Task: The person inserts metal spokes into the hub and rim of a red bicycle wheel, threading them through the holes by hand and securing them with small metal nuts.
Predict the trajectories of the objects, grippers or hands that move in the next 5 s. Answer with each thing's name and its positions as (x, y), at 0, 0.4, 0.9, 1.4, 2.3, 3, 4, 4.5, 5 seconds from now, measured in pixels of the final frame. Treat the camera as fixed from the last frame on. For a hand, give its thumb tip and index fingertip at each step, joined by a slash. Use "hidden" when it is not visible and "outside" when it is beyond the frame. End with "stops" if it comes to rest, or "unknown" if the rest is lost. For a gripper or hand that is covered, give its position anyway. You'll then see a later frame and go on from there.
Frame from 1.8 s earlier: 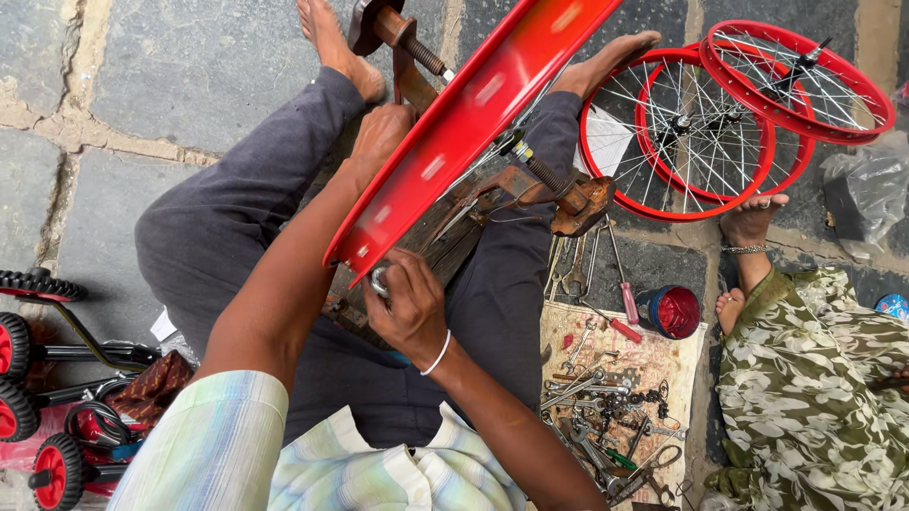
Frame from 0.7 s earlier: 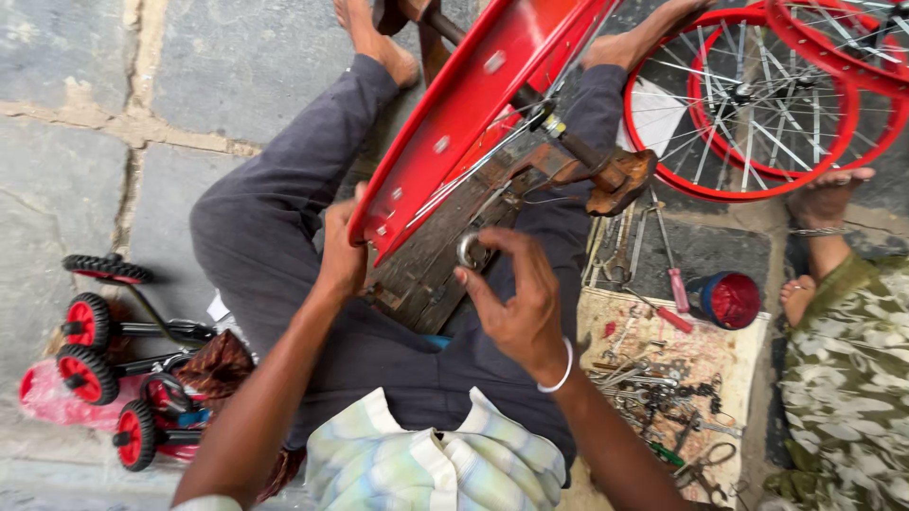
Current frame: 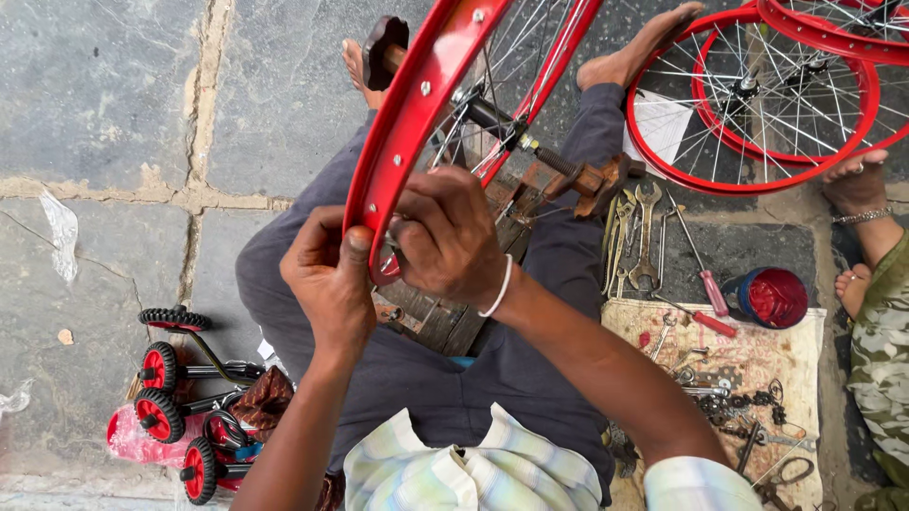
red spoked bicycle wheel: (469, 114) (468, 124) (480, 119) (477, 118) (467, 118) (482, 120) stops
round metal spoke wrench: (396, 227) (406, 212) (427, 182) (405, 197) (396, 202) hidden (418, 196) (416, 182) (421, 185)
left hand: (365, 233)/(372, 233) (353, 205)/(368, 192) (345, 188)/(354, 174) (351, 185)/(364, 184) (363, 206)/(365, 196) (389, 173)/(396, 158) (398, 172)/(411, 159) (385, 175)/(379, 154) (386, 180)/(388, 173)
right hand: (392, 236)/(394, 225) (405, 233)/(401, 180) (439, 185)/(453, 158) (404, 193)/(401, 169) (400, 223)/(394, 166) (419, 172)/(421, 165) (417, 196)/(439, 159) (414, 180)/(433, 171) (410, 225)/(409, 177)

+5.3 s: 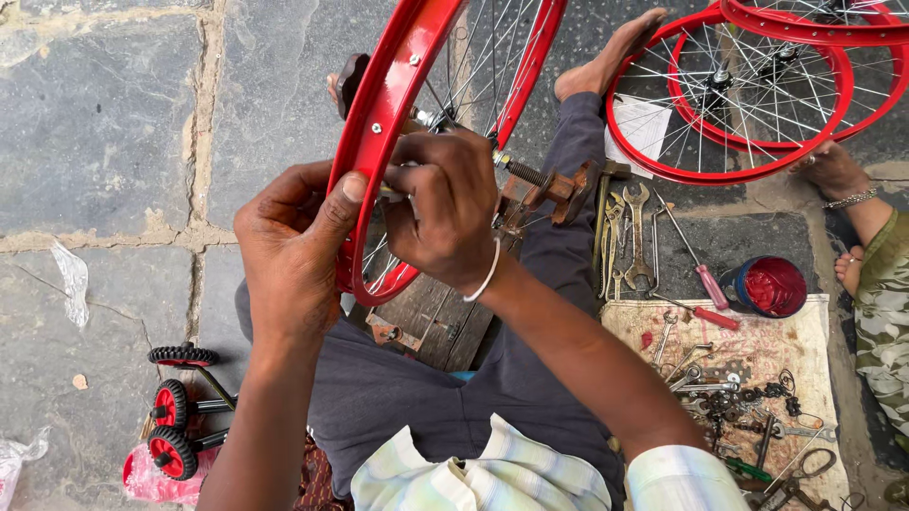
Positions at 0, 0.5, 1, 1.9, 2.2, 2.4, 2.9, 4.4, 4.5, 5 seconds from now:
red spoked bicycle wheel: (443, 128) (425, 144) (402, 127) (402, 127) (402, 127) (402, 127) (402, 127) (402, 127) (402, 127) (381, 131)
round metal spoke wrench: (391, 189) (466, 142) (501, 283) (511, 321) (505, 311) (480, 304) (419, 312) (430, 303) (425, 306) (467, 274)
left hand: (355, 184)/(360, 175) (382, 135)/(370, 78) (351, 239)/(371, 245) (469, 172)/(454, 170) (480, 175)/(457, 177) (481, 177)/(459, 176) (479, 177)/(459, 178) (461, 166)/(453, 169) (462, 165)/(450, 167) (423, 212)/(417, 200)
right hand: (389, 176)/(393, 165) (474, 167)/(479, 145) (501, 293)/(508, 283) (510, 332)/(512, 330) (502, 320)/(504, 320) (477, 314)/(477, 312) (391, 314)/(418, 307) (422, 294)/(422, 276) (414, 297)/(417, 285) (455, 286)/(463, 273)

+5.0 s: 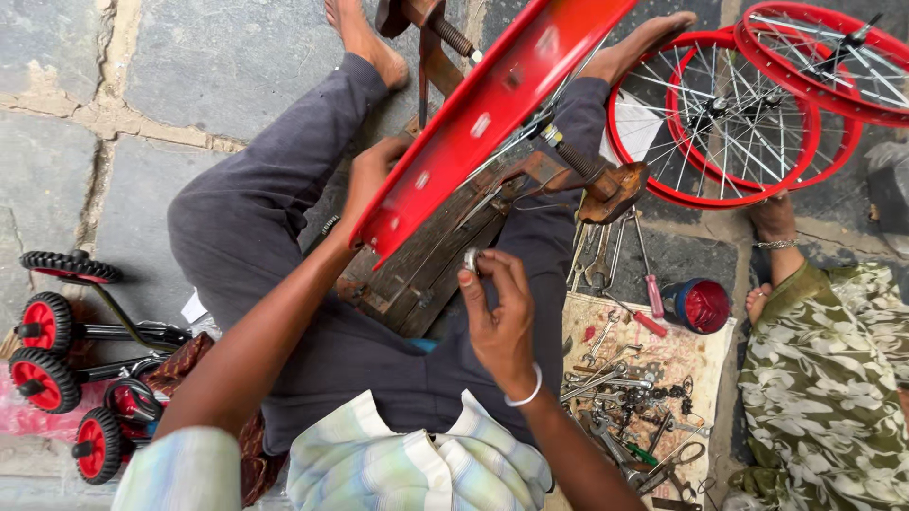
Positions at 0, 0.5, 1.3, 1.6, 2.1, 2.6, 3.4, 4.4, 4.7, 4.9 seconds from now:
red spoked bicycle wheel: (490, 106) hidden (803, 151) (813, 147) (752, 144) (736, 148) (683, 141) (604, 127) (588, 127) (575, 122)
round metal spoke wrench: (472, 261) (446, 220) (403, 185) (440, 181) (438, 193) (501, 146) (456, 183) (488, 164) (460, 166) (464, 171)
left hand: (420, 168)/(412, 150) (397, 231)/(390, 212) (385, 179)/(382, 160) (396, 182)/(399, 160) (395, 188)/(384, 165) (419, 156)/(398, 138) (440, 166)/(435, 148) (436, 156)/(423, 139) (437, 161)/(427, 151) (437, 155)/(428, 143)
right hand: (459, 272)/(466, 258) (423, 256)/(428, 195) (417, 203)/(425, 162) (417, 213)/(442, 187) (436, 181)/(444, 156) (475, 176)/(515, 143) (437, 183)/(473, 164) (480, 203)/(481, 137) (440, 180)/(468, 135) (438, 149)/(479, 138)

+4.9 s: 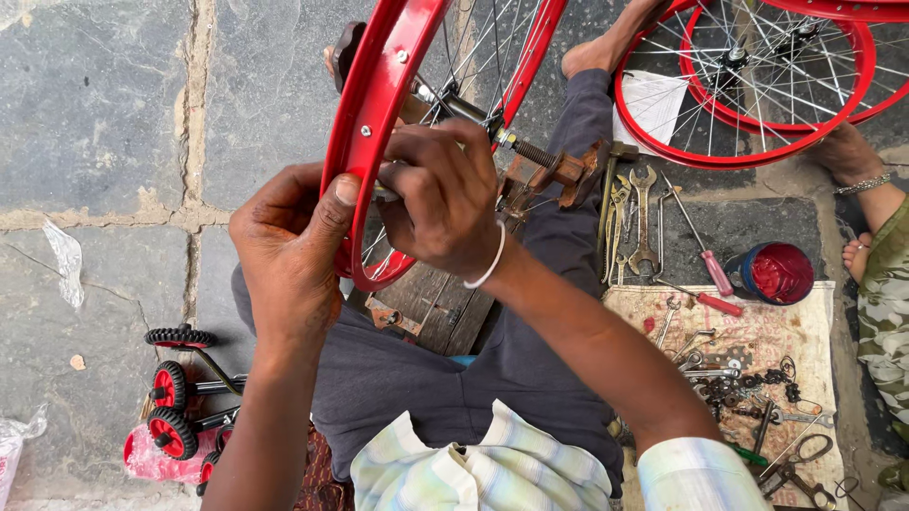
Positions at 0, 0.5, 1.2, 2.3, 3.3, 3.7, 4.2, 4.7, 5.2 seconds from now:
red spoked bicycle wheel: (440, 116) (455, 129) (461, 134) (443, 129) stops
round metal spoke wrench: (385, 189) (556, 143) (607, 89) (605, 249) (436, 303) (416, 303) (418, 304) (405, 309) (385, 307)
left hand: (350, 183)/(355, 174) (345, 265)/(361, 248) (404, 278)/(378, 265) (440, 177)/(440, 165) (465, 153)/(459, 157) (466, 153)/(460, 160) (467, 153)/(460, 163) (464, 153)/(455, 161) (460, 148)/(451, 158)
right hand: (362, 177)/(378, 157) (527, 149)/(548, 139) (588, 98)/(606, 109) (585, 263)/(604, 251) (424, 313)/(440, 308) (389, 310)/(416, 301) (401, 297)/(411, 286) (358, 308)/(400, 311) (364, 294)/(391, 304)

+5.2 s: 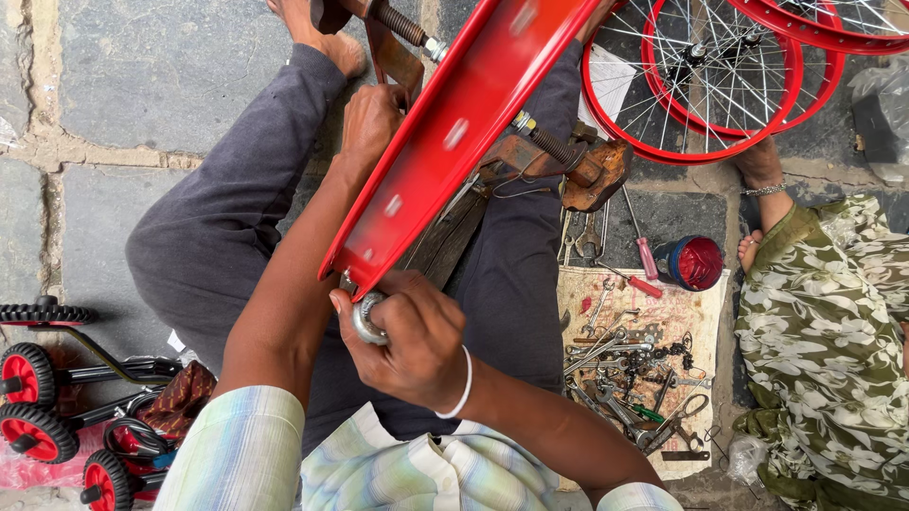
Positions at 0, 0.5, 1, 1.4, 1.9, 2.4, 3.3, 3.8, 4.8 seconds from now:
red spoked bicycle wheel: (463, 111) (463, 111) (448, 91) (549, 152) (643, 179) (593, 164) (538, 129) (507, 131) (426, 107)
round metal spoke wrench: (369, 318) (386, 284) (441, 257) (421, 214) (415, 201) (421, 205) (434, 212) (515, 198) (469, 187)
left hand: (419, 104)/(404, 112) (426, 106)/(404, 111) (386, 123)/(381, 108) (343, 271)/(334, 248) (367, 203)/(355, 170) (375, 214)/(368, 189) (400, 202)/(387, 187) (363, 189)/(387, 136) (341, 253)/(338, 240)
right hand: (340, 300)/(379, 316) (368, 271)/(375, 252) (425, 275)/(438, 257) (398, 236)/(421, 186) (403, 197)/(427, 193) (403, 214)/(429, 189) (416, 194)/(456, 182) (501, 234)/(517, 206) (439, 174)/(471, 182)

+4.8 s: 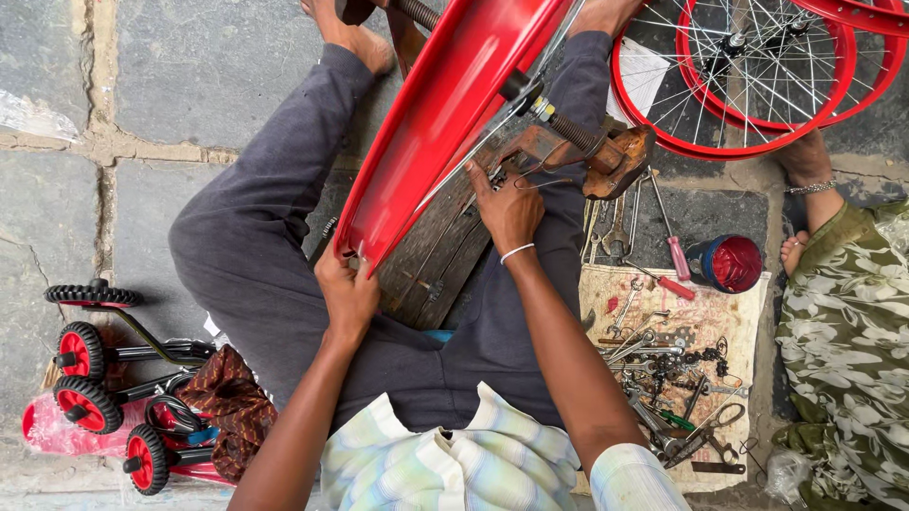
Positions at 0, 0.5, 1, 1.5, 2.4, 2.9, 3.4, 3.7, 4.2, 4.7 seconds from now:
red spoked bicycle wheel: (454, 99) (453, 100) (456, 101) (460, 97) (452, 106) (449, 103) (433, 76) (412, 73) (413, 77) (425, 83)
round metal spoke wrench: (498, 179) (498, 179) (500, 180) (498, 175) (493, 178) (496, 209) (421, 200) (392, 199) (404, 201) (422, 178)
left hand: (370, 243)/(368, 230) (413, 248)/(396, 234) (415, 252)/(399, 243) (335, 296)/(294, 257) (403, 252)/(376, 233) (371, 284)/(346, 256) (358, 213)/(352, 226) (349, 204)/(333, 174) (350, 210)/(328, 171) (374, 208)/(372, 179)
right hand: (468, 166)/(501, 175) (469, 167)/(508, 178) (471, 169)/(510, 176) (467, 165)/(510, 176) (465, 167)/(508, 172) (475, 205)/(499, 208) (396, 214)/(425, 170) (381, 228)/(386, 167) (389, 212)/(407, 164) (402, 211)/(425, 161)

